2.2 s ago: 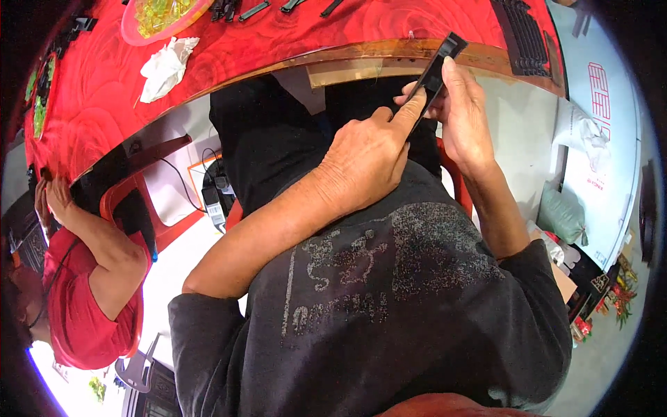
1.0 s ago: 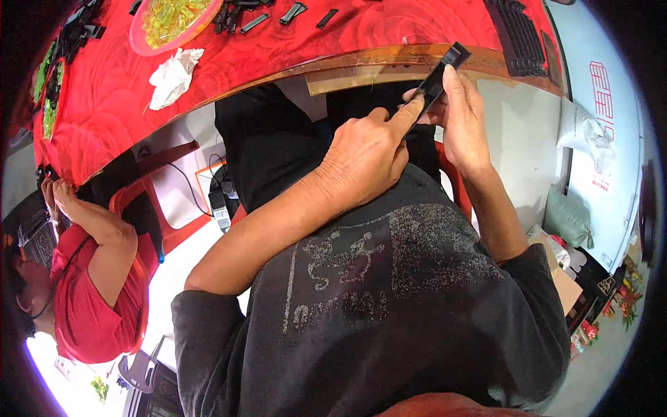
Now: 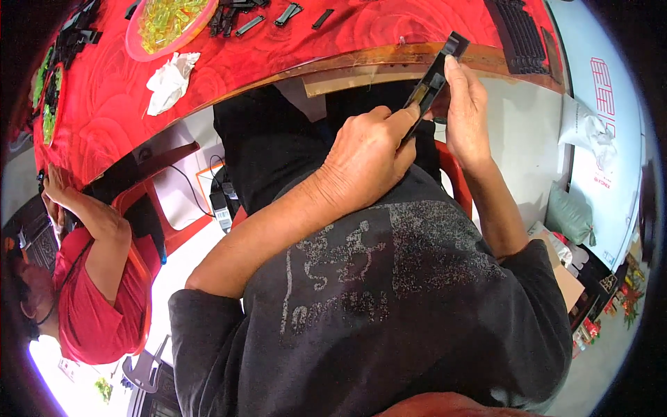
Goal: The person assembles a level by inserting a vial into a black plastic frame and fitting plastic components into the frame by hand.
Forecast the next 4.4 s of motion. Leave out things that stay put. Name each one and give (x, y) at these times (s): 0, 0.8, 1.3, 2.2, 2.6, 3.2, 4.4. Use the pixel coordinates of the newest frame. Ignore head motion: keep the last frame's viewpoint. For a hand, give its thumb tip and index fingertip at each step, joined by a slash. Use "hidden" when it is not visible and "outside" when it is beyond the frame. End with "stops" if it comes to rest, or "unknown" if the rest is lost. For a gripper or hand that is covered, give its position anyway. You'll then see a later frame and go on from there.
black plastic level frame with vial: (426, 89) (429, 87) (421, 83) (433, 116) (438, 132) (438, 143) (436, 141)
left hand: (408, 144)/(414, 110) (413, 109)/(402, 106) (409, 107)/(396, 105) (391, 108)/(406, 97) (384, 135)/(418, 130) (390, 161)/(422, 150) (391, 164)/(408, 150)
right hand: (452, 61)/(433, 74) (450, 61)/(438, 75) (436, 64)/(427, 77) (431, 87)/(415, 104) (423, 109)/(416, 114) (423, 130)/(413, 130) (430, 127)/(423, 127)

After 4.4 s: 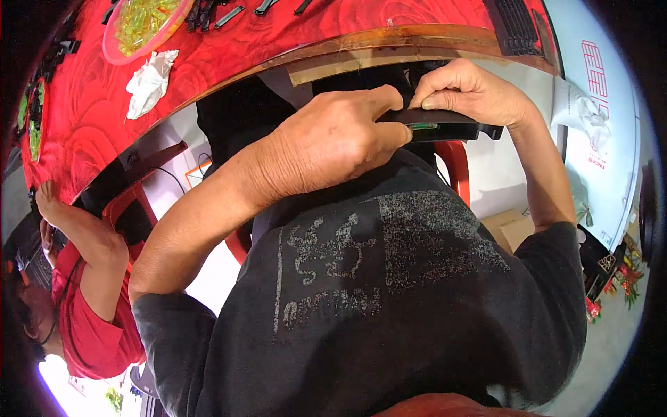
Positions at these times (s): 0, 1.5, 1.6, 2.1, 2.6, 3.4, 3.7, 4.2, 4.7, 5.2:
black plastic level frame with vial: (429, 124) (401, 106) (402, 107) (410, 117) (429, 81) (411, 82) (412, 92) (413, 97) (416, 95) (419, 94)
small black plastic cover strip: (302, 6) (302, 6) (302, 6) (302, 6) (302, 6) (396, 52) hidden hidden hidden hidden
left hand: (384, 150)/(401, 134) (377, 121)/(393, 87) (379, 125)/(400, 89) (389, 130)/(414, 93) (305, 11)/(294, 4) (385, 43)/(377, 38) (394, 66)/(390, 63) (400, 69)/(405, 59) (404, 78)/(404, 73) (404, 84)/(402, 77)
right hand: (423, 109)/(415, 110) (413, 108)/(416, 93) (415, 112)/(417, 94) (410, 123)/(393, 104) (428, 95)/(429, 104) (412, 103)/(403, 73) (412, 114)/(405, 72) (415, 116)/(406, 77) (421, 113)/(411, 75) (424, 109)/(416, 85)

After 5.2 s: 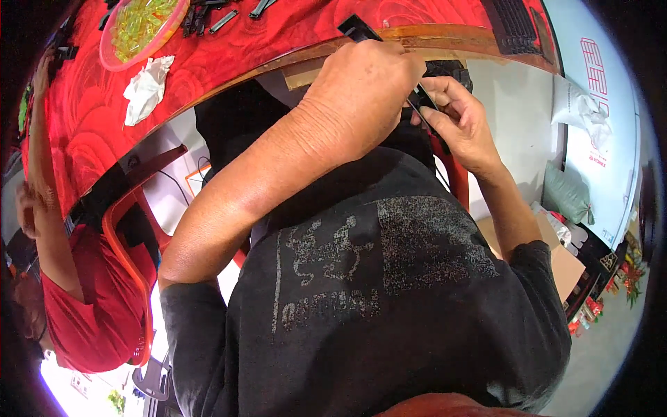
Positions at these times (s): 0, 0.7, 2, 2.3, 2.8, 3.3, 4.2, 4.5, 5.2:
black plastic level frame with vial: (417, 97) (421, 91) (429, 91) (432, 75) (429, 66) (425, 51) (371, 15) (370, 13) (395, 21)
left hand: (401, 87)/(399, 80) (409, 81)/(407, 76) (410, 81)/(411, 68) (400, 43)/(404, 26) (417, 20)/outside (415, 36)/(388, 8) (370, 12)/(369, 22) (367, 9)/(368, 25) (394, 23)/(388, 24)
right hand: (422, 112)/(414, 88) (429, 106)/(418, 81) (432, 104)/(424, 81) (435, 91)/(429, 68) (437, 88)/(434, 69) (427, 73)/(427, 51) (363, 56)/(386, 22) (362, 54)/(386, 17) (377, 50)/(404, 19)

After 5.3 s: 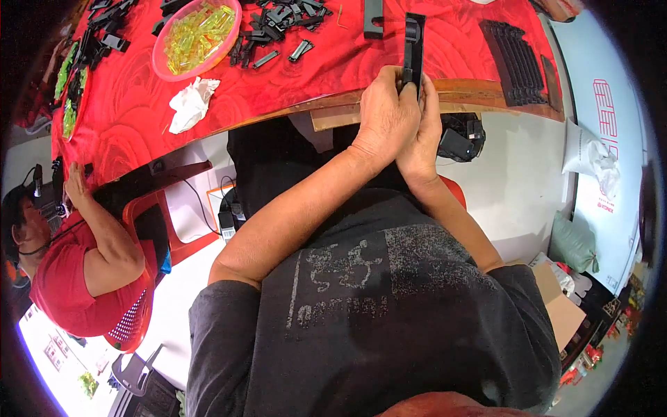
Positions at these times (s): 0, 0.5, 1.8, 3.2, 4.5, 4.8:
black plastic level frame with vial: (412, 78) (415, 77) (424, 101) (428, 105) (431, 105) (432, 101)
left hand: (411, 84)/(406, 79) (413, 82)/(409, 80) (412, 152)/(418, 108) (404, 155)/(423, 100) (409, 159)/(428, 100) (414, 154)/(427, 102)
right hand: (394, 103)/(421, 75) (389, 109)/(421, 75) (455, 70)/(437, 68) (448, 81)/(433, 80) (450, 84)/(435, 78) (455, 77)/(441, 74)

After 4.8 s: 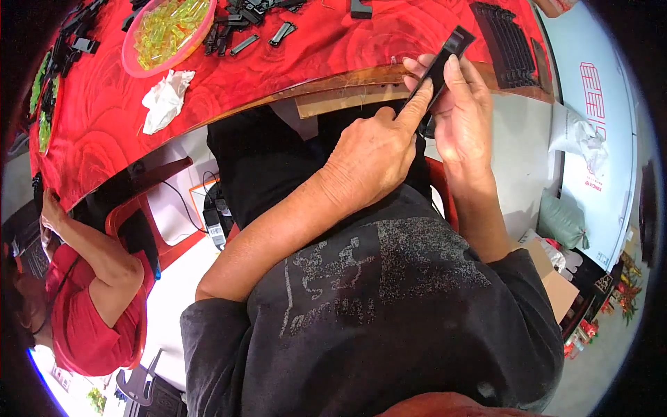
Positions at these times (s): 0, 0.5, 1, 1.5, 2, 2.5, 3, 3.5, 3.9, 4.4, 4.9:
black plastic level frame with vial: (427, 83) (425, 90) (422, 98) (413, 108) (397, 70) (387, 55) (382, 50) (375, 48) (380, 52) (393, 47) (399, 53)
left hand: (409, 139)/(422, 84) (404, 145)/(412, 94) (384, 123)/(412, 99) (373, 123)/(404, 117) (387, 74)/(361, 61) (387, 66)/(379, 63) (380, 56)/(368, 49) (373, 43)/(365, 57) (374, 45)/(372, 55) (389, 38)/(383, 46) (396, 48)/(387, 48)
right hand: (452, 59)/(436, 55) (448, 65)/(431, 63) (478, 67)/(474, 56) (427, 115)/(427, 101) (401, 85)/(394, 86) (391, 80)/(387, 78) (380, 86)/(383, 81) (374, 85)/(379, 84) (369, 86)/(378, 82) (375, 75)/(381, 79) (387, 73)/(383, 78)

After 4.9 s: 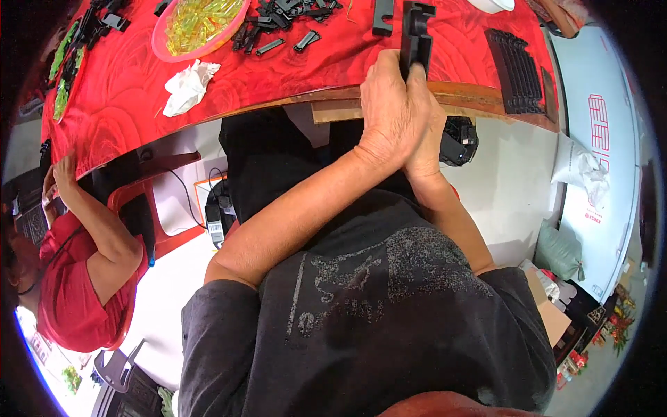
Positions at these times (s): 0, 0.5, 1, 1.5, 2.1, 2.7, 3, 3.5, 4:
black plastic level frame with vial: (414, 71) (419, 72) (419, 71) (411, 74) (413, 74) (431, 93) (430, 94) (433, 99) (445, 103)
left hand: (411, 66)/(403, 65) (417, 74)/(409, 64) (422, 69)/(411, 67) (404, 73)/(403, 76) (408, 78)/(400, 61) (422, 100)/(419, 86) (426, 102)/(419, 96) (426, 110)/(419, 91) (429, 160)/(448, 113)
right hand: (400, 89)/(397, 93) (402, 92)/(402, 94) (400, 91)/(400, 92) (391, 100)/(395, 99) (409, 100)/(400, 91) (477, 67)/(439, 48) (473, 69)/(435, 50) (473, 75)/(440, 57) (496, 76)/(452, 54)

